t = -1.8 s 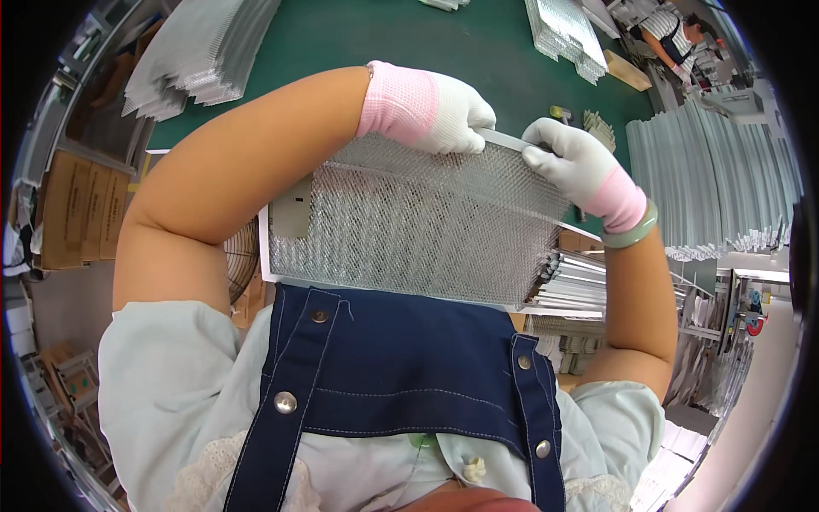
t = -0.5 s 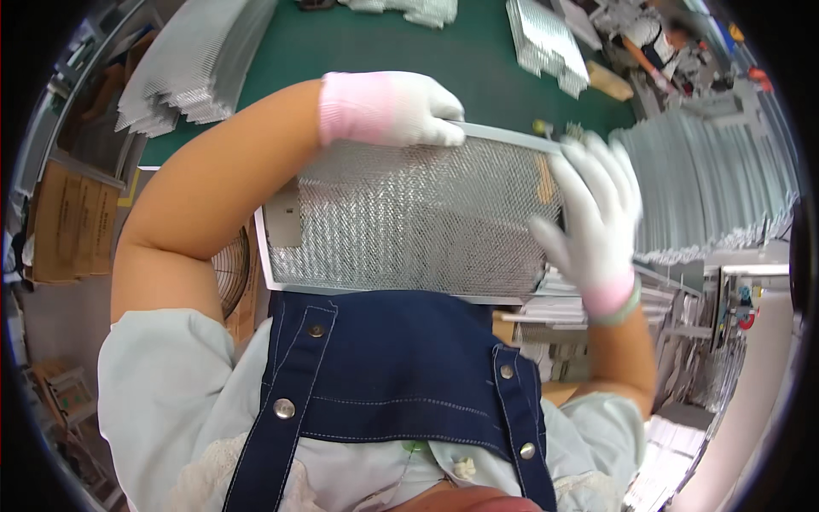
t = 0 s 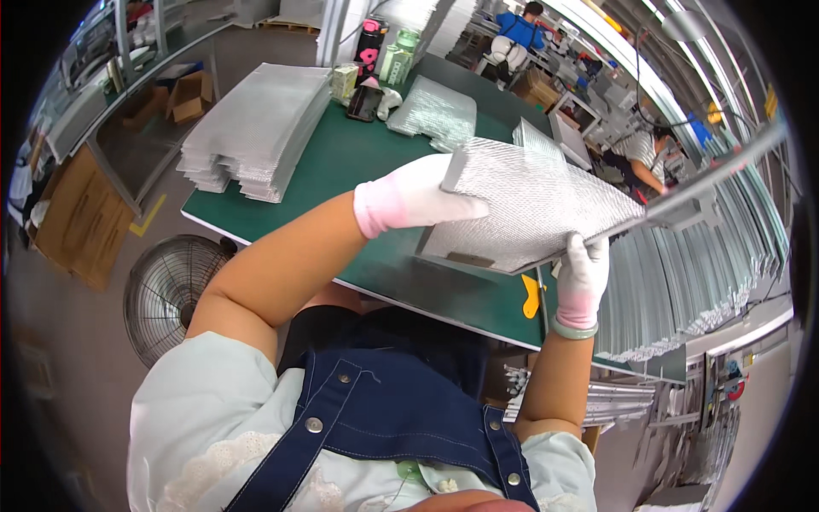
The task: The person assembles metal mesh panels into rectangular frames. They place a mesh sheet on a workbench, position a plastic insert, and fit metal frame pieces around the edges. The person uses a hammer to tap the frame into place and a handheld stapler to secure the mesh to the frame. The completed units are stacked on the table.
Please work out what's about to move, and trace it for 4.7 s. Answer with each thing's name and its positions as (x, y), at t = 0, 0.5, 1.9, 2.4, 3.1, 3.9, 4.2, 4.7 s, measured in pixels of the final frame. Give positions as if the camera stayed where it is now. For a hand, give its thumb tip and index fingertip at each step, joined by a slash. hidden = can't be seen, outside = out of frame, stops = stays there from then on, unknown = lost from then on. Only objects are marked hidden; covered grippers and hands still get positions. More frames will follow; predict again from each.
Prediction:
framed metal mesh panel: (525, 207) (496, 216) (511, 243) (506, 208) (503, 205) (512, 236) (474, 284) (479, 281)
left hand: (482, 206)/(503, 173) (489, 195)/(498, 181) (401, 270)/(414, 252) (493, 151)/(497, 144) (505, 137)/(499, 134) (508, 164)/(468, 166) (480, 212)/(477, 204) (488, 208)/(482, 187)
right hand: (572, 237)/(576, 213) (539, 240)/(553, 214) (464, 305)/(471, 288) (477, 297)/(482, 273) (596, 200)/(597, 195) (596, 222)/(599, 190) (535, 253)/(534, 234) (541, 259)/(543, 242)

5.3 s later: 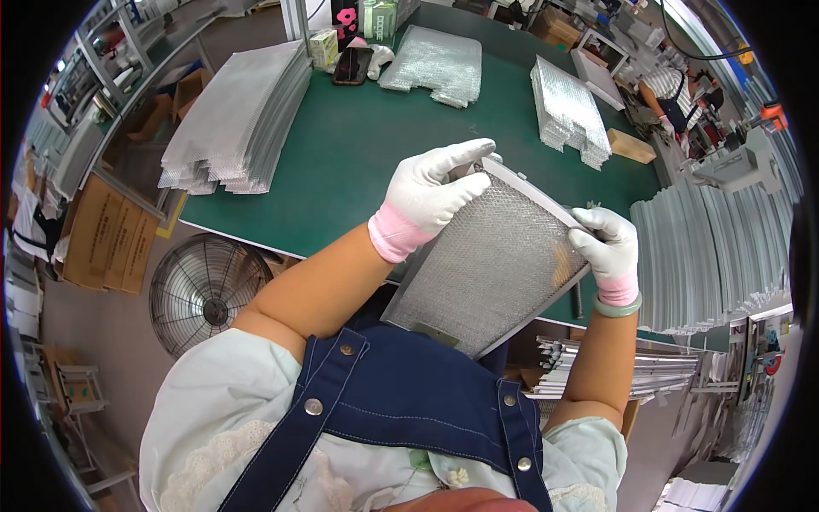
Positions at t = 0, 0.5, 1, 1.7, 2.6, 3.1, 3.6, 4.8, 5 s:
framed metal mesh panel: (486, 266) (483, 273) (473, 275) (479, 229) (450, 245) (449, 239) (487, 109) (496, 155) (497, 154)
yellow plastic scraper: (559, 265) (559, 265) (559, 265) (559, 265) (437, 152) (449, 132) (543, 261) stops
hammer with yellow-tipped head: (576, 288) (576, 288) (576, 288) (576, 288) (576, 288) (576, 288) (569, 240) (682, 239) (598, 253)
left hand: (485, 185)/(489, 148) (472, 201)/(483, 164) (476, 199)/(471, 157) (425, 148)/(425, 141) (421, 173)/(419, 141) (422, 171)/(422, 144) (470, 41)/(477, 24) (540, 264)/(533, 220) (541, 265)/(536, 218)
right hand: (568, 237)/(573, 214) (569, 247)/(573, 223) (512, 206)/(523, 177) (594, 227)/(600, 224) (448, 175)/(456, 171) (451, 160)/(456, 156) (552, 272)/(571, 260) (663, 269)/(676, 240) (640, 277)/(624, 247)

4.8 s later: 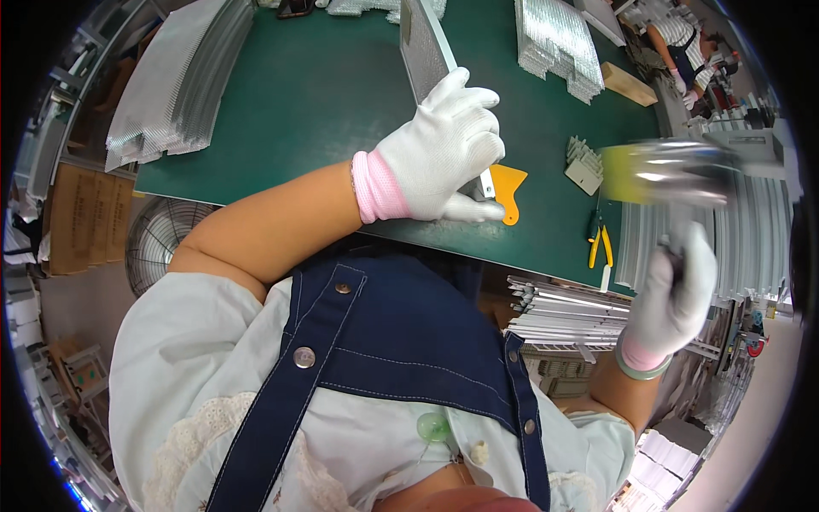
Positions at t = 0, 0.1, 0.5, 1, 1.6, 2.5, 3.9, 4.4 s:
framed metal mesh panel: (438, 83) (439, 83) (440, 79) (471, 81) (489, 96) (483, 94) (475, 89) (369, 175)
hammer with yellow-tipped head: (678, 224) (564, 213) (578, 198) (557, 228) stops
orange electric screwdriver with gray feeder: (749, 147) (749, 147) (749, 147) (766, 140) (732, 129) (734, 176) (710, 136) (708, 205)
left hand: (492, 215)/(483, 163) (493, 217)/(487, 161) (501, 214)/(491, 164) (505, 206)/(508, 172) (564, 211)/(552, 173) (572, 203)/(555, 172) (529, 199)/(534, 180) (355, 94)/(340, 78)
right hand: (648, 247)/(670, 219) (619, 247)/(600, 211) (589, 233)/(594, 198) (772, 177)/(771, 163) unknown

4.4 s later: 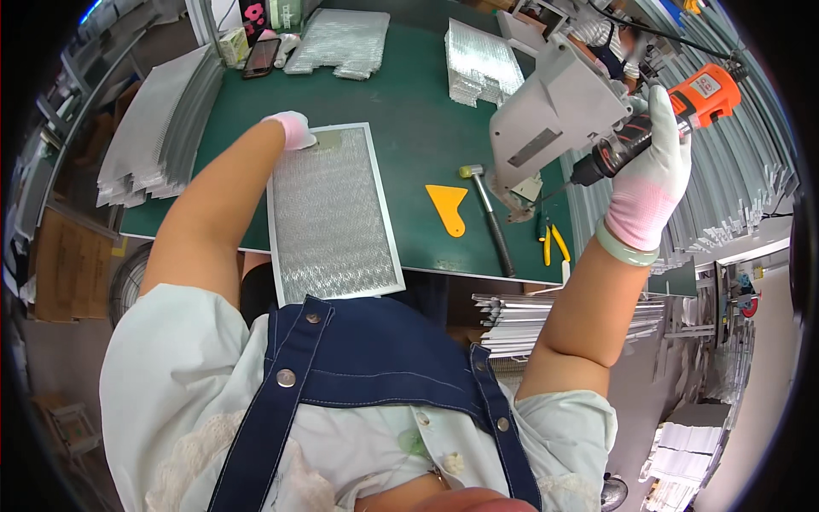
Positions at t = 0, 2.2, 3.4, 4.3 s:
framed metal mesh panel: (330, 215) (461, 254) (462, 262) (451, 56)
orange electric screwdriver with gray feeder: (589, 125) hidden (567, 132) (676, 57)
left hand: (312, 142)/(299, 130) (446, 226)/(444, 207) (465, 236)/(444, 217) (282, 44)/(313, 5)

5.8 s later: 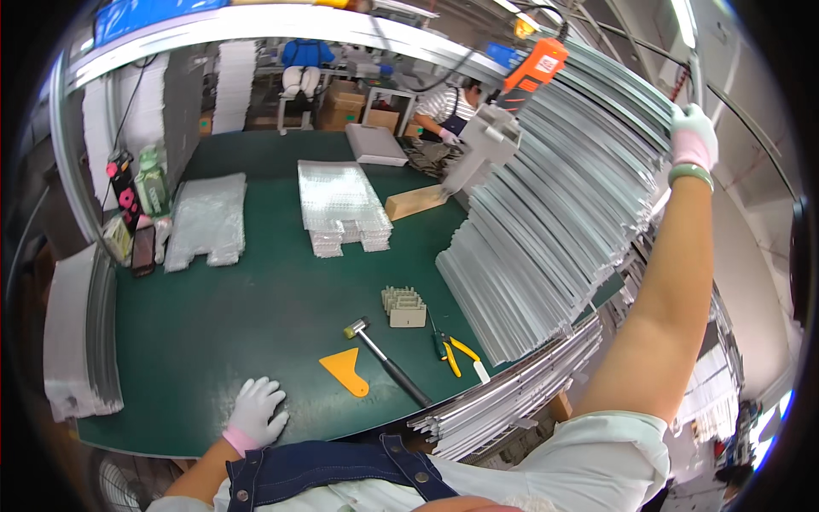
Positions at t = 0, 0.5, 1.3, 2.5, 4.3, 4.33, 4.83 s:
notched metal mesh sheet: (70, 330) (70, 330) (186, 326) (260, 357) (277, 370) (276, 369) (273, 362)
notched metal mesh sheet: (207, 220) (207, 220) (207, 220) (205, 200) (273, 366) (271, 365) (271, 359)
left hand: (285, 418)/(282, 399) (141, 383)/(131, 373) (150, 422)/(134, 392) (184, 199)/(172, 195) (242, 397)/(219, 381) (242, 397)/(219, 382) (239, 393)/(221, 363)
right hand: (674, 103)/(684, 107) (519, 257)/(528, 233) (319, 417)/(314, 395) (321, 430)/(310, 408) (298, 391)/(324, 363) stops

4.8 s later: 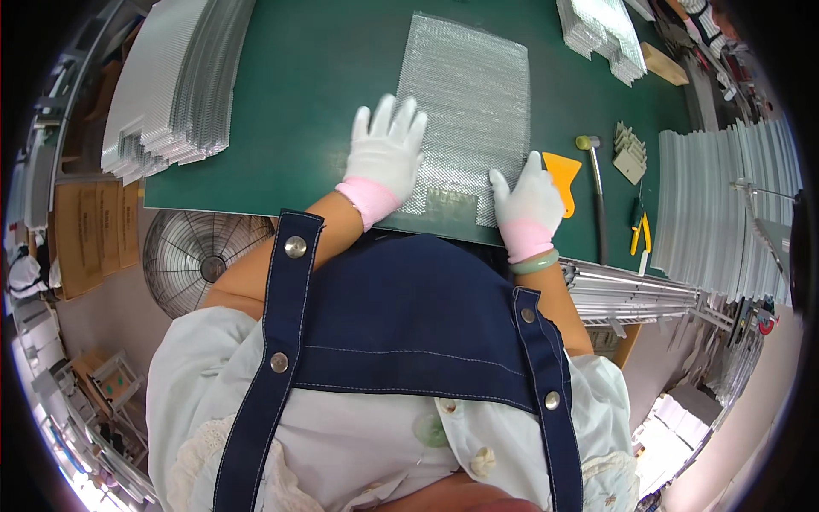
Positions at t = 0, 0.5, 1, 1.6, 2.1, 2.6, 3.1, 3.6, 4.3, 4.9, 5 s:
notched metal mesh sheet: (599, 12) (599, 12) (599, 12) outside (639, 5) (544, 90) (471, 121) (460, 124) (462, 115) (463, 123) (457, 119)
left hand: (419, 149)/(410, 105) (425, 140)/(417, 107) (441, 123)/(432, 72) (440, 130)/(429, 76) (444, 132)/(437, 67) (444, 97)/(453, 68) (432, 144)/(389, 97) (428, 139)/(386, 103) (431, 172)/(406, 127) (431, 233)/(420, 204) (429, 233)/(418, 204)
right hand: (492, 176)/(539, 156) (473, 126)/(512, 90) (478, 126)/(510, 93) outside (644, 6)/outside (610, 168)/(653, 140) (497, 186)/(537, 169) (490, 183)/(532, 167) (478, 189)/(511, 177) (446, 244)/(485, 207) (455, 235)/(487, 205)

